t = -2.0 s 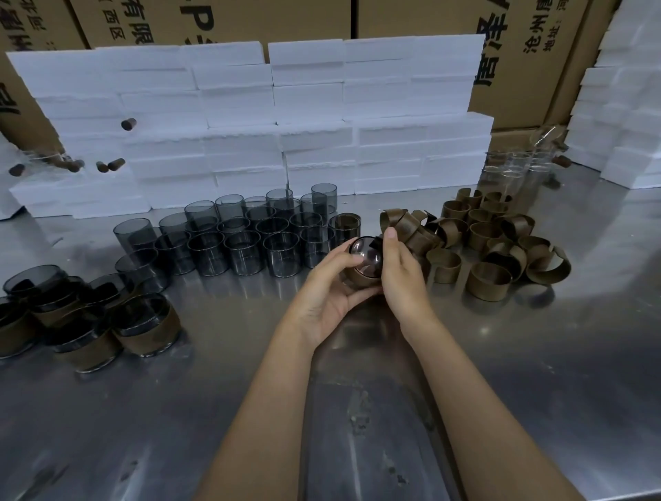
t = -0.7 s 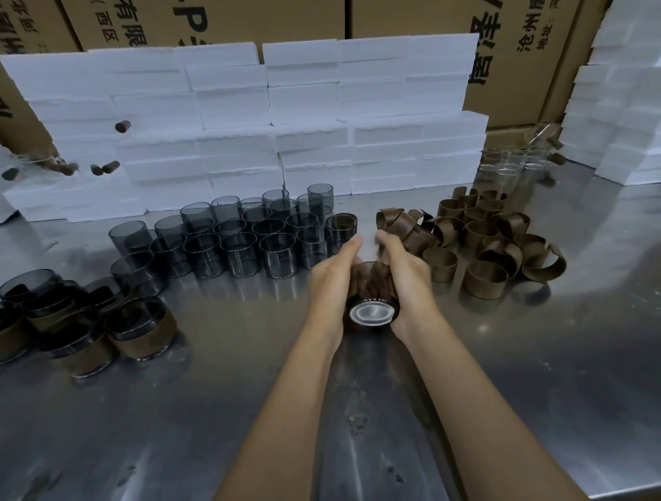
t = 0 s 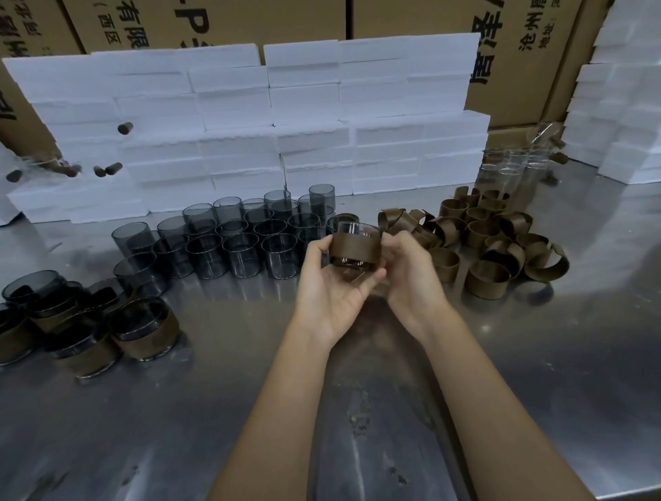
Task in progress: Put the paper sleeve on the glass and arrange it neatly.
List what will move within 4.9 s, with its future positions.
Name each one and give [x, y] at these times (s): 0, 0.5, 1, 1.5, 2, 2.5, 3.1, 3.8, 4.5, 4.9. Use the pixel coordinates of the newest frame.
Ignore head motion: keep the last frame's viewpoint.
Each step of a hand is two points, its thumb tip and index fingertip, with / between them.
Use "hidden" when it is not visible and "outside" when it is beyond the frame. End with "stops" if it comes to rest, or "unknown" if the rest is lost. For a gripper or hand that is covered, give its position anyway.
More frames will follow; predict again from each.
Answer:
smoky glass cup: [355, 247] [343, 247] [317, 275] [201, 294] [173, 293] stops
brown paper sleeve: [355, 249] [344, 254] [329, 287] [252, 295] [180, 303] stops
smoky glass cup: [142, 277] [142, 277] [142, 277] [142, 277] [135, 271] [260, 226] [358, 268] [355, 253] [362, 252] [351, 249]
left hand: [340, 237]/[369, 242] [316, 239]/[348, 246] [335, 259]/[319, 245] [235, 275]/[217, 266] [161, 261]/[131, 257] [234, 204]/[258, 215] [340, 237]/[350, 247] [369, 241]/[346, 245] [347, 229]/[352, 238] [332, 230]/[339, 244]
right hand: [379, 241]/[358, 237] [339, 265]/[341, 234] [326, 297]/[323, 274] [339, 291]/[331, 273] [337, 288]/[330, 276] [337, 252]/[334, 264] [373, 237]/[337, 255] [380, 244]/[362, 249] [383, 227]/[348, 243] [371, 237]/[357, 236]

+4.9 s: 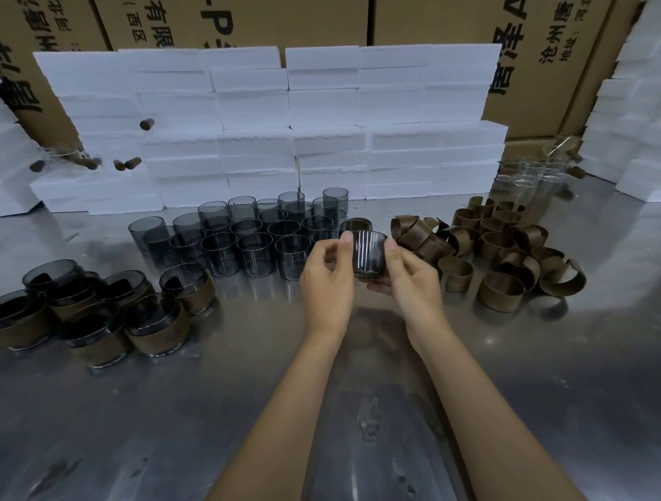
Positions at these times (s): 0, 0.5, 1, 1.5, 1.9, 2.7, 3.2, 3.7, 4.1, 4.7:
smoky glass cup: [368, 254] [370, 263] [374, 250] [357, 261] [373, 257] [362, 265] [358, 264] [359, 266] [351, 261] [374, 262]
brown paper sleeve: [455, 274] [455, 274] [455, 274] [455, 274] [455, 274] [455, 274] [441, 270] [394, 280] [390, 260] [375, 274]
left hand: [348, 234]/[354, 248] [359, 229]/[381, 258] [357, 253]/[367, 233] [362, 238]/[351, 245] [357, 240]/[370, 240] [363, 247]/[357, 249] [359, 245]/[358, 249] [361, 248]/[358, 243] [347, 234]/[347, 240] [378, 245]/[376, 247]
right hand: [386, 243]/[372, 241] [382, 234]/[361, 244] [398, 240]/[366, 248] [376, 250]/[355, 246] [384, 238]/[374, 242] [396, 257]/[380, 264] [420, 264]/[430, 250] [409, 276]/[399, 268] [399, 260]/[401, 249] [375, 235]/[359, 248]

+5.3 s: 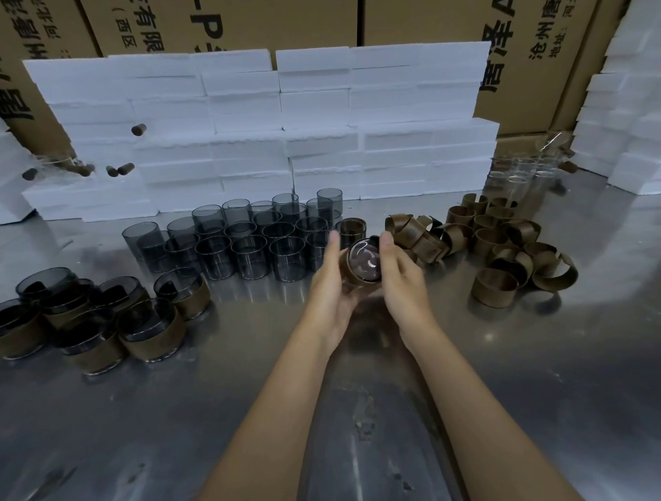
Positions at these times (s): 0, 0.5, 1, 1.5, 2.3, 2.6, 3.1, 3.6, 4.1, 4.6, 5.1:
smoky glass cup: [364, 263] [369, 299] [372, 310] [372, 306] [341, 250] [347, 254] [324, 275] [231, 287] [213, 295] stops
brown paper sleeve: [353, 275] [372, 323] [373, 312] [372, 292] [341, 252] [347, 257] [340, 286] [278, 296] [216, 305] stops
smoky glass cup: [288, 259] [288, 259] [288, 259] [288, 259] [288, 259] [288, 259] [288, 259] [288, 259] [287, 260] [347, 256] [363, 261]
left hand: [342, 237]/[369, 253] [348, 249]/[356, 276] [349, 253]/[349, 288] [357, 246]/[361, 280] [316, 247]/[349, 243] [324, 229]/[354, 246] [340, 260]/[323, 252] [240, 278]/[230, 254] [300, 262]/[288, 259] [347, 240]/[319, 237] [355, 244]/[352, 265]
right hand: [382, 235]/[359, 254] [370, 255]/[377, 276] [364, 262]/[379, 276] [374, 256]/[385, 276] [347, 261]/[345, 247] [343, 265]/[347, 250] [331, 301]/[337, 276] [334, 291]/[344, 273] [335, 289]/[342, 274] [366, 237]/[350, 255] [374, 231]/[348, 247]

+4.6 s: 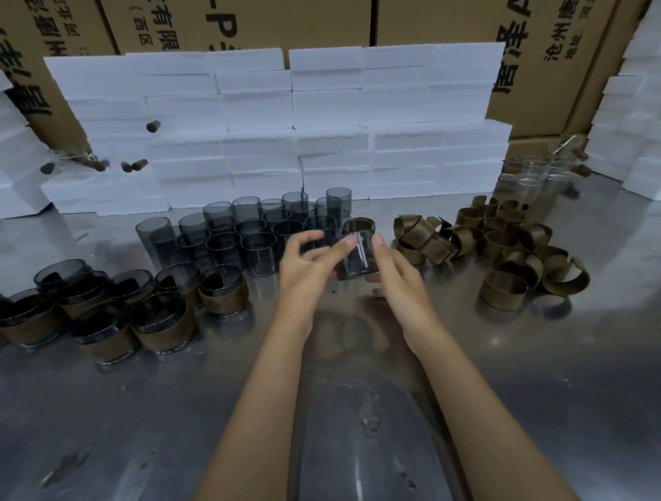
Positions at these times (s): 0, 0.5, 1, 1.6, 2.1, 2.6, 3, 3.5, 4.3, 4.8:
smoky glass cup: [356, 254] [373, 260] [372, 259] [374, 257] [354, 253] [363, 266] [376, 263] [360, 264] [362, 262] [369, 261]
left hand: [357, 239]/[328, 235] [365, 244]/[361, 264] [345, 249]/[351, 251] [386, 240]/[390, 260] [328, 243]/[340, 248] [351, 228]/[377, 249] [370, 239]/[382, 241] [370, 245]/[355, 244] [338, 248]/[356, 253] [369, 249]/[364, 242]
right hand: [376, 236]/[359, 254] [384, 230]/[357, 246] [400, 247]/[376, 252] [394, 223]/[353, 250] [370, 240]/[367, 251] [365, 239]/[347, 250] [401, 239]/[364, 259] [373, 244]/[355, 258] [374, 244]/[361, 257] [385, 249]/[380, 265]

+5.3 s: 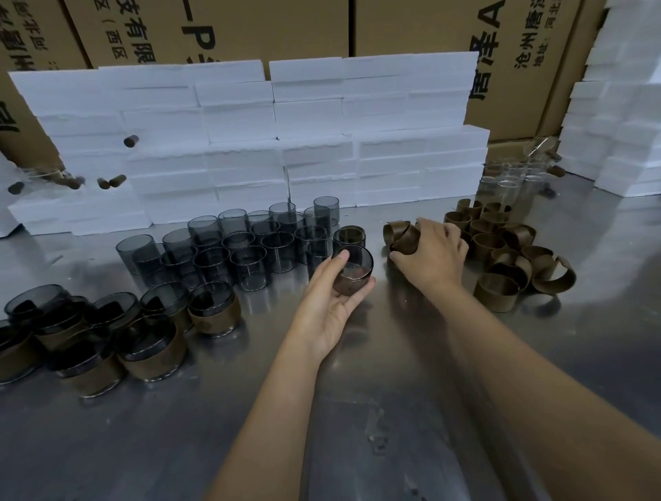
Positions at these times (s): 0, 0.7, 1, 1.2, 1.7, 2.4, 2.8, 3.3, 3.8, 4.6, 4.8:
smoky glass cup: [352, 270] [355, 266] [357, 268] [359, 270] [370, 273] [383, 306] [384, 317] [405, 304] [346, 253] [358, 257] [347, 269]
brown paper sleeve: [408, 240] [362, 263] [355, 279] [356, 282] [362, 286] [384, 329] [385, 306] [408, 291] [346, 254] [358, 262] [345, 275]
left hand: [349, 256]/[353, 258] [349, 245]/[360, 250] [353, 252]/[360, 252] [356, 253]/[364, 253] [366, 262]/[368, 260] [358, 260]/[377, 287] [369, 264]/[366, 294] [418, 270]/[409, 275] [326, 250]/[363, 252] [332, 243]/[346, 254] [373, 250]/[341, 247]
right hand: [394, 248]/[417, 222] [349, 285]/[364, 241] [355, 243]/[367, 237] [360, 235]/[345, 258] [387, 245]/[364, 265] [389, 257]/[389, 280] [380, 253]/[393, 287] [419, 238]/[413, 276] [361, 262]/[363, 247] [351, 274]/[370, 242] [346, 290]/[360, 256]

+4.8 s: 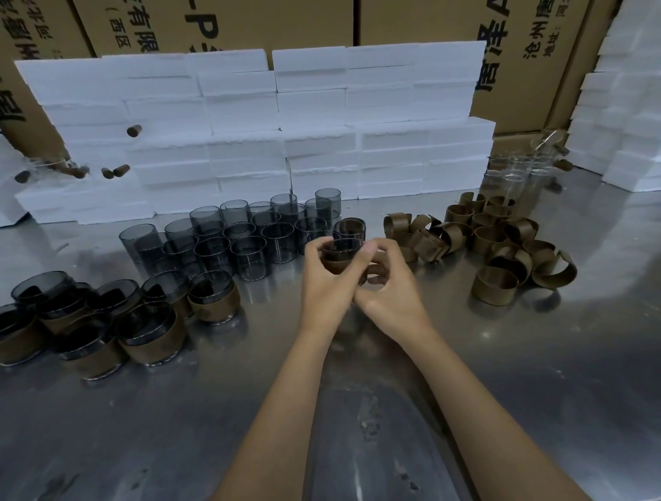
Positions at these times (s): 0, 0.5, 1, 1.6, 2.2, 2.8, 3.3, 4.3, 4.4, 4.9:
smoky glass cup: [344, 259] [284, 279] [254, 289] stops
brown paper sleeve: [342, 265] [297, 284] [256, 300] stops
smoky glass cup: [321, 251] [321, 251] [321, 251] [344, 266] [367, 266] [374, 261] [378, 263] [371, 262] stops
left hand: [371, 241]/[339, 238] [314, 267]/[293, 253] [312, 270]/[300, 232] [356, 253]/[327, 243] [364, 247]/[358, 255] [353, 246]/[370, 256] [365, 242]/[363, 242] [362, 234]/[372, 248] [360, 233]/[362, 248] [341, 237]/[346, 251]
right hand: [343, 280]/[358, 247] [358, 284]/[364, 268] [363, 281]/[366, 270] [353, 255]/[366, 256] [386, 239]/[352, 259] [378, 232]/[375, 249] [397, 236]/[364, 253] [380, 235]/[359, 247] [384, 236]/[353, 251] [391, 256]/[371, 258]

